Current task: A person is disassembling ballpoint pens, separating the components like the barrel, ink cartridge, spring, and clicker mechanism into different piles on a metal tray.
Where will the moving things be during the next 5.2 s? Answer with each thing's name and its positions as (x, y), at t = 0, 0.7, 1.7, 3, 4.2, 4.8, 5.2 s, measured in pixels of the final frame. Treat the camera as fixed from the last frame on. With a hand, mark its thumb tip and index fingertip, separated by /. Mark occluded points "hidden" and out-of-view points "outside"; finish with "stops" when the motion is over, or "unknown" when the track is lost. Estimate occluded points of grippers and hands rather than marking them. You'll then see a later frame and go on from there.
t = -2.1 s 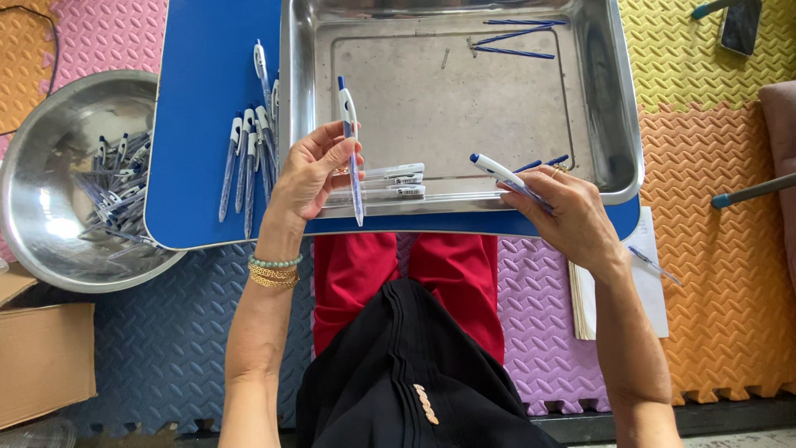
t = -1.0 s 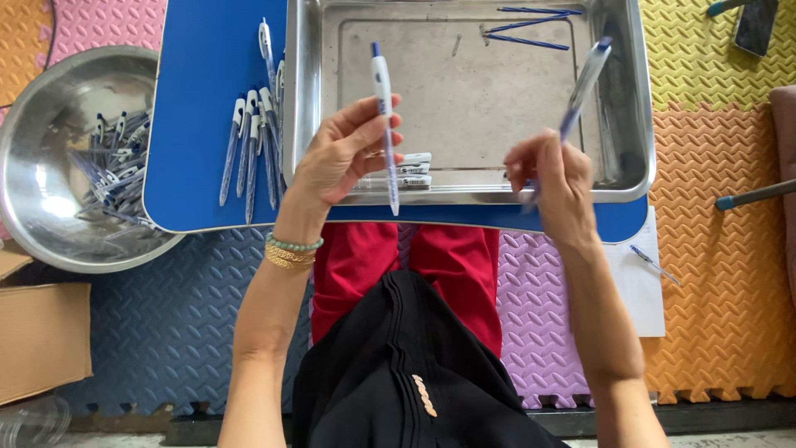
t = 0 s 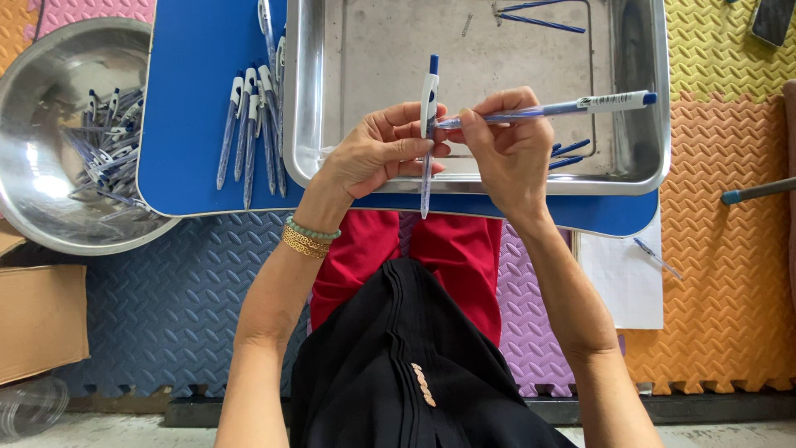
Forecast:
blue and white ballpoint pen: (545, 111) (516, 163) (500, 36) (615, 48) (563, 59) (482, 51) (574, 99)
clear pen barrel with white clip: (429, 137) (429, 141) (436, 151) (395, 144) (376, 114) (385, 140) (367, 150)
thin blue ink cartridge: hidden hidden hidden (521, 74) (529, 48) (543, 54) (533, 56)
left hand: (429, 144)/(440, 108) (439, 136)/(445, 109) (436, 159)/(462, 106) (414, 150)/(447, 99) (382, 112)/(397, 110) (395, 150)/(400, 112) (369, 248)/(375, 193)
right hand: (459, 111)/(465, 107) (450, 128)/(454, 140) (474, 64)/(483, 90) (576, 38)/(569, 64) (518, 81)/(528, 76) (476, 65)/(475, 53) (545, 113)/(543, 131)

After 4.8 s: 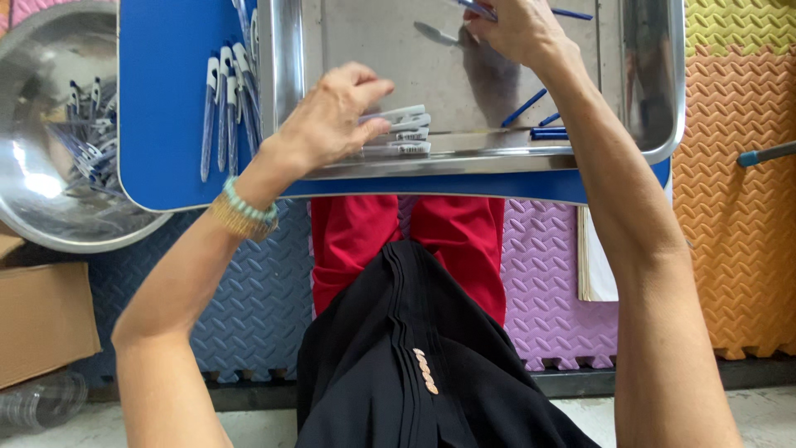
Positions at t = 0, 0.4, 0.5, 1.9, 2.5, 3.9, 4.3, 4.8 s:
blue and white ballpoint pen: (479, 10) (582, 61) (568, 85) (534, 114) (534, 113) (588, 96) (551, 80) (547, 87)
clear pen barrel with white clip: (376, 117) (350, 133) (350, 133) (350, 133) (350, 133) hidden hidden hidden
clear pen barrel with white clip: (208, 117) (208, 117) (205, 116) (170, 108) (313, 67) (404, 83) (420, 102) (421, 109)
left hand: (387, 127)/(390, 85) (348, 253)/(349, 192) (282, 140)/(267, 89) (176, 106)/(167, 90) (318, 82)/(313, 33) (403, 104)/(410, 55) (420, 119)/(428, 76) (424, 126)/(431, 85)
right hand: (473, 27)/(472, 13) (550, 78)/(547, 99) (553, 102)/(556, 99) (533, 127)/(534, 120) (533, 124)/(538, 124) (516, 80)/(513, 82) (461, 75)/(466, 71) (451, 84)/(458, 79)

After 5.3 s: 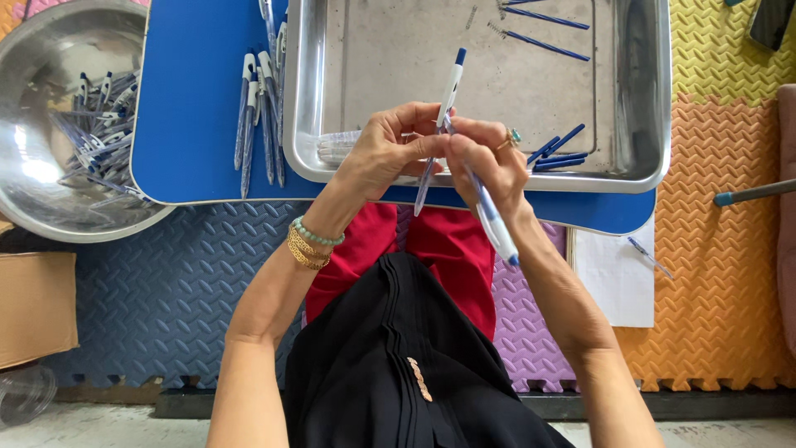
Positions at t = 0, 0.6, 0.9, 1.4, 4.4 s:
blue and white ballpoint pen: (481, 199) (536, 37) (603, 23) (599, 88) hidden
clear pen barrel with white clip: (439, 131) (452, 157) (437, 188) (425, 165) hidden
dark blue pen clicker: hidden hidden (543, 70) (563, 144) (563, 144)
left hand: (452, 140)/(454, 108) (451, 172)/(477, 109) (443, 197)/(486, 120) (440, 174)/(481, 108) (305, 55)/(309, 51)
right hand: (445, 137)/(449, 143) (494, 73)/(494, 89) (580, 17)/(572, 51) (571, 100)/(574, 111) unknown

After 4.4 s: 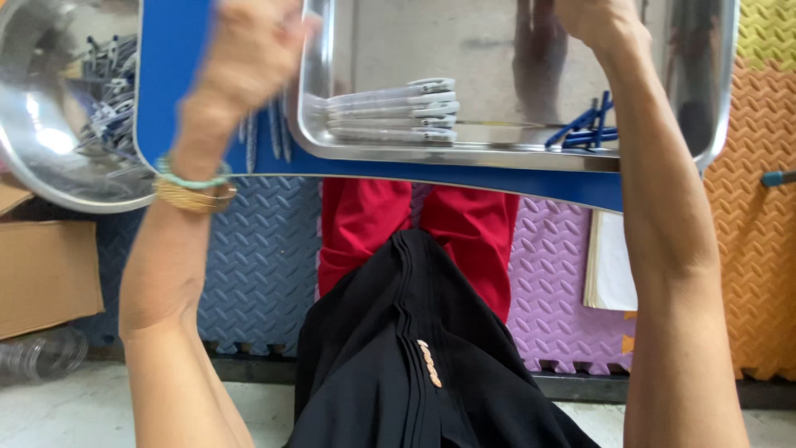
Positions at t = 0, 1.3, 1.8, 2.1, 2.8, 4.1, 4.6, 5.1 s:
blue and white ballpoint pen: hidden (722, 73) (667, 100) (645, 120) (627, 117) outside (716, 32) (579, 53)
clear pen barrel with white clip: hidden hidden (459, 77) (467, 97) (472, 112) (456, 175) (421, 187) (422, 171)
thin blue ink cartridge: hidden hidden hidden hidden hidden (532, 86) (505, 112) (516, 105)
dark blue pen clicker: hidden hidden hidden hidden hidden (575, 42) (626, 91) hidden

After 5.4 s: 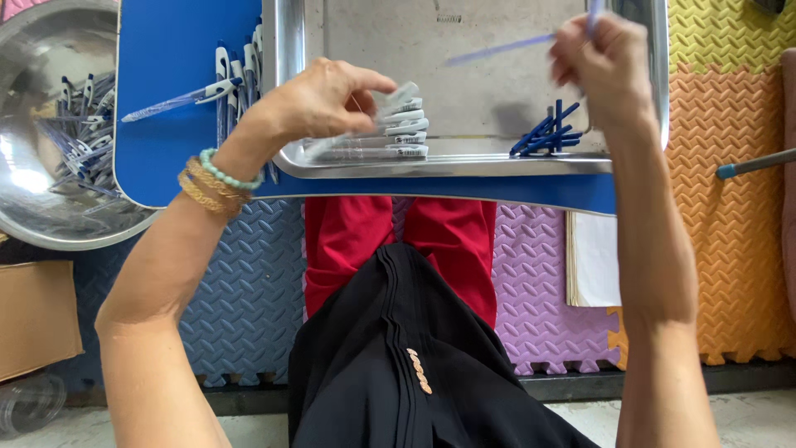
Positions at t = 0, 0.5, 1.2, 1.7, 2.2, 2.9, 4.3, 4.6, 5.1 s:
blue and white ballpoint pen: (593, 15) (554, 42) (508, 75) (374, 122) (378, 115) (384, 104) (542, 83) (521, 88) (516, 91)
clear pen barrel with white clip: (182, 101) (182, 101) (179, 98) (166, 104) (171, 105) (161, 109) (383, 127) (396, 128) (400, 134)
left hand: (372, 131)/(402, 96) (310, 78)/(329, 53) (217, 93)/(210, 67) (250, 74)/(245, 43) (230, 96)/(221, 66) (213, 97)/(208, 73) (372, 93)/(387, 68) (387, 101)/(406, 81) (396, 108)/(402, 95)
right hand: (560, 33)/(555, 48) outside/(605, 1) (490, 98)/(498, 99) (401, 126)/(401, 117) (468, 15)/(474, 27) (410, 118)/(408, 110) (453, 104)/(465, 90) (426, 112)/(440, 98) (424, 113)/(439, 103)

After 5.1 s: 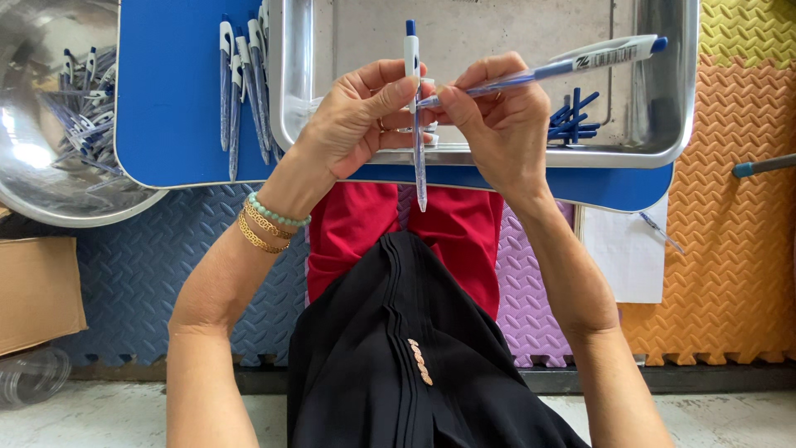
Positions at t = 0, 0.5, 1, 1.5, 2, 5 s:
blue and white ballpoint pen: (541, 72) (482, 202) (552, 136) (475, 203) (578, 28) outside
clear pen barrel with white clip: (417, 115) (426, 123) (432, 123) (432, 124) (459, 139) (394, 73)
left hand: (410, 87)/(417, 74) (428, 86)/(442, 82) (430, 93)/(451, 81) (441, 95)/(447, 86) (490, 112)/(512, 65) (469, 33)/(460, 24)
right hand: (441, 93)/(457, 82) (441, 137)/(438, 131) (463, 117)/(483, 109) (443, 141)/(449, 142) (522, 41)/(514, 59) (544, 1)/outside

